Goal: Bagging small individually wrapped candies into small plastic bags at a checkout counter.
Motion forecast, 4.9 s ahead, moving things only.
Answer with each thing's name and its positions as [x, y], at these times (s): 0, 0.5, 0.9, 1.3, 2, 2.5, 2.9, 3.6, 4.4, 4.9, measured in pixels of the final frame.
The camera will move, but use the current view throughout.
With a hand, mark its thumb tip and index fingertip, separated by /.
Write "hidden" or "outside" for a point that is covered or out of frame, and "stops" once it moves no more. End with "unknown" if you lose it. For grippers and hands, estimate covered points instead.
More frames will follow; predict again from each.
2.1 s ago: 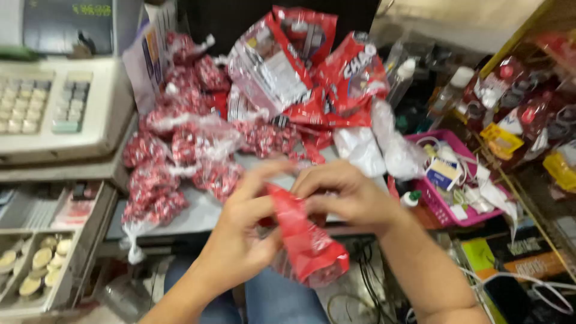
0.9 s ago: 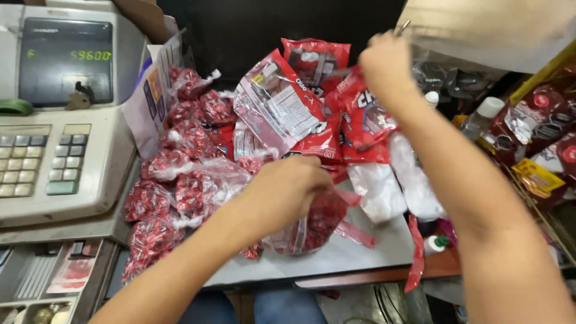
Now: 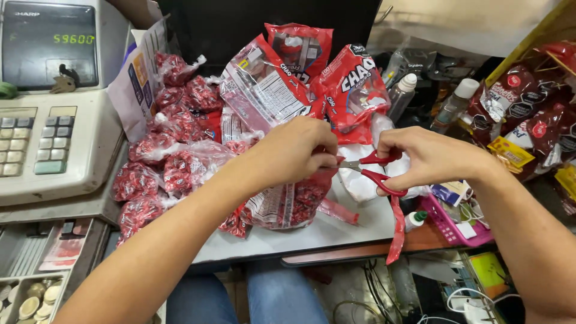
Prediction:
large red Chao candy bag: [290, 196] [303, 196] [301, 193] [293, 181] [289, 179] [287, 190] [289, 195] [288, 206] [302, 235] [323, 218]
red-handled scissors: [367, 168] [356, 163] [319, 169] [312, 157] hidden hidden hidden hidden [353, 157] [353, 157]
left hand: [336, 163]/[332, 160] [348, 154]/[342, 155] [349, 114]/[343, 117] [229, 11]/[238, 26] [274, 70]/[277, 108] [293, 113]/[281, 134] [293, 169]/[296, 171] [296, 188]/[302, 184] [254, 244]/[257, 247] [296, 208]/[301, 203]
right hand: [384, 187]/[389, 166] [364, 180]/[386, 155] [318, 172]/[335, 162] [322, 163]/[310, 147] [353, 128]/[352, 123] [292, 173]/[291, 161] [299, 169]/[299, 169] [325, 168]/[312, 171] [330, 259]/[327, 261] [378, 223]/[368, 195]

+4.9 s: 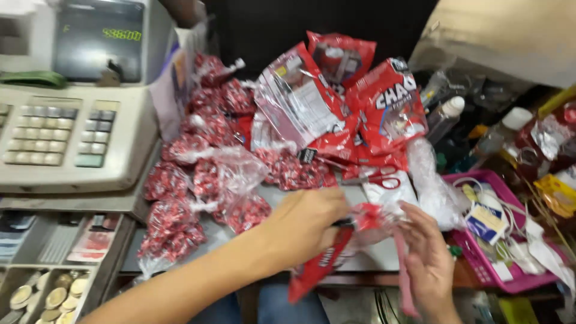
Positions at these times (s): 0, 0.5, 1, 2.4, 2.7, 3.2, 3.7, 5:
large red Chao candy bag: [347, 238] [408, 210] [345, 165] hidden [334, 105] [327, 121] stops
left hand: [325, 229]/[332, 225] [386, 194]/[375, 210] [349, 258]/[344, 217] [355, 261]/[344, 225] [351, 259]/[341, 222] [334, 261]/[325, 209] [320, 215]/[324, 196] [310, 240]/[321, 220]
right hand: [413, 258]/[401, 223] [399, 239]/[420, 220] [372, 148]/[376, 136] unknown

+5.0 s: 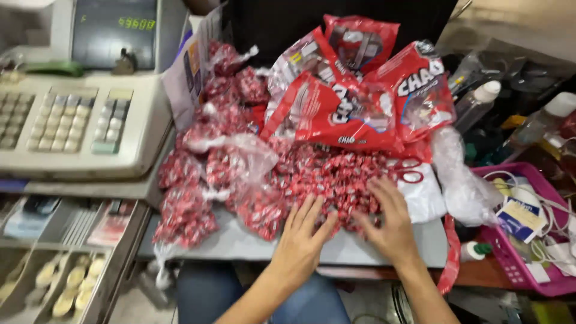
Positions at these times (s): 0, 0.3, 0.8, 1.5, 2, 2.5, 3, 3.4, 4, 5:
small clear bag of candies: [255, 191] [255, 191] [262, 186] [262, 188] [257, 189] [264, 199] [280, 186] [291, 175] [281, 169] [280, 167]
left hand: [324, 230]/[336, 210] [250, 180]/[268, 145] [257, 155]/[265, 152] [244, 189]/[240, 191] [229, 166]/[216, 203] [248, 187]/[257, 152] [277, 173]/[294, 132] [287, 152]/[295, 116] [271, 150]/[279, 110] [274, 159]/[281, 114]
right hand: [355, 211]/[367, 182] [380, 215]/[386, 203] [390, 217]/[390, 210] [281, 273]/[275, 270] outside/[273, 321] [252, 176]/[245, 156] [326, 205]/[321, 198] [352, 160]/[347, 151] [359, 149]/[355, 140] [359, 170]/[362, 145]

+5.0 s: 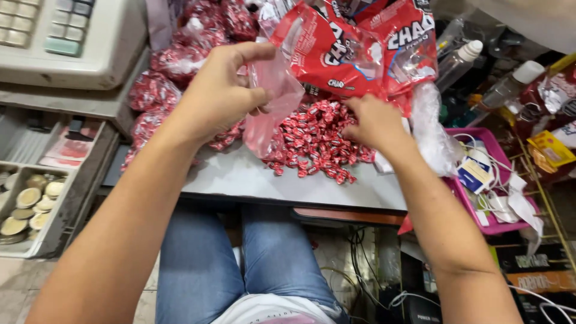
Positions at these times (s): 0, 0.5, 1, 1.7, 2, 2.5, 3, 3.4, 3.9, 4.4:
small clear bag of candies: [270, 110] [276, 113] [272, 114] [278, 125] [267, 123] [267, 123] [279, 157] [290, 163] [306, 220] [301, 223]
left hand: [267, 97]/[277, 50] [281, 102]/[290, 59] [275, 99]/[278, 50] [287, 100]/[296, 55] [253, 89]/[271, 74] [245, 82]/[291, 95] [292, 172]/[300, 177] [279, 181]/[286, 178] [295, 203]/[319, 177] [298, 198]/[305, 192]
right hand: [342, 129]/[347, 104] [371, 87]/[369, 80] [335, 127]/[343, 98] [327, 62]/[334, 57] [266, 114]/[278, 56] [268, 123]/[283, 126] [354, 173]/[340, 173] [317, 200]/[311, 194] [310, 185]/[328, 171] [306, 203]/[317, 191]

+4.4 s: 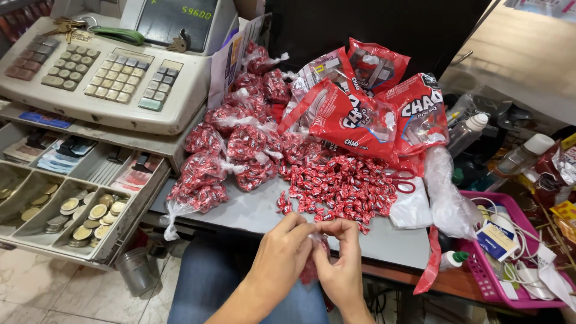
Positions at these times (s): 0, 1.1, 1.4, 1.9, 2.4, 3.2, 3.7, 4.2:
small clear bag of candies: [311, 261] [331, 267] [266, 90] [296, 89] stops
small clear plastic bag: hidden hidden hidden hidden hidden hidden [468, 220] [485, 225]
left hand: [310, 236]/[316, 230] [335, 252]/[334, 253] [248, 104]/[249, 103] [332, 191]/[339, 179] [409, 259]/[414, 251] [453, 247]/[458, 212] [452, 237]/[457, 204] [451, 243]/[450, 222]
right hand: [317, 242]/[328, 231] [367, 221]/[361, 219] [335, 226]/[331, 222] [420, 227]/[415, 211] [483, 232]/[481, 213] [467, 232]/[469, 216] [478, 226]/[473, 220] [514, 234]/[526, 246]

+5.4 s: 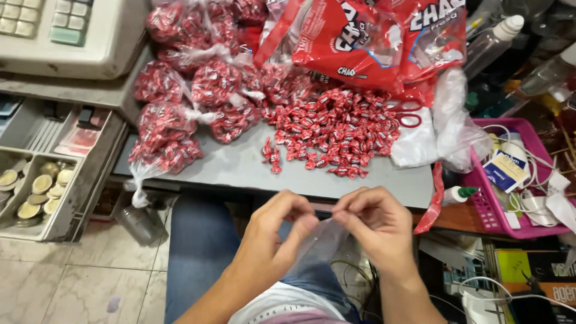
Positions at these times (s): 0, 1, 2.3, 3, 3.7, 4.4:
small clear plastic bag: [320, 243] [294, 234] [262, 224] [250, 173] [278, 124] [291, 93]
left hand: [322, 226]/[313, 218] [288, 227]/[282, 206] [249, 217]/[264, 207] [222, 160]/[250, 164] [267, 123]/[284, 78] [270, 86]/[300, 42]
right hand: [338, 215]/[354, 211] [303, 229]/[302, 216] [287, 196]/[282, 191] [267, 151]/[249, 146] [320, 97]/[316, 88] [340, 103]/[345, 80]

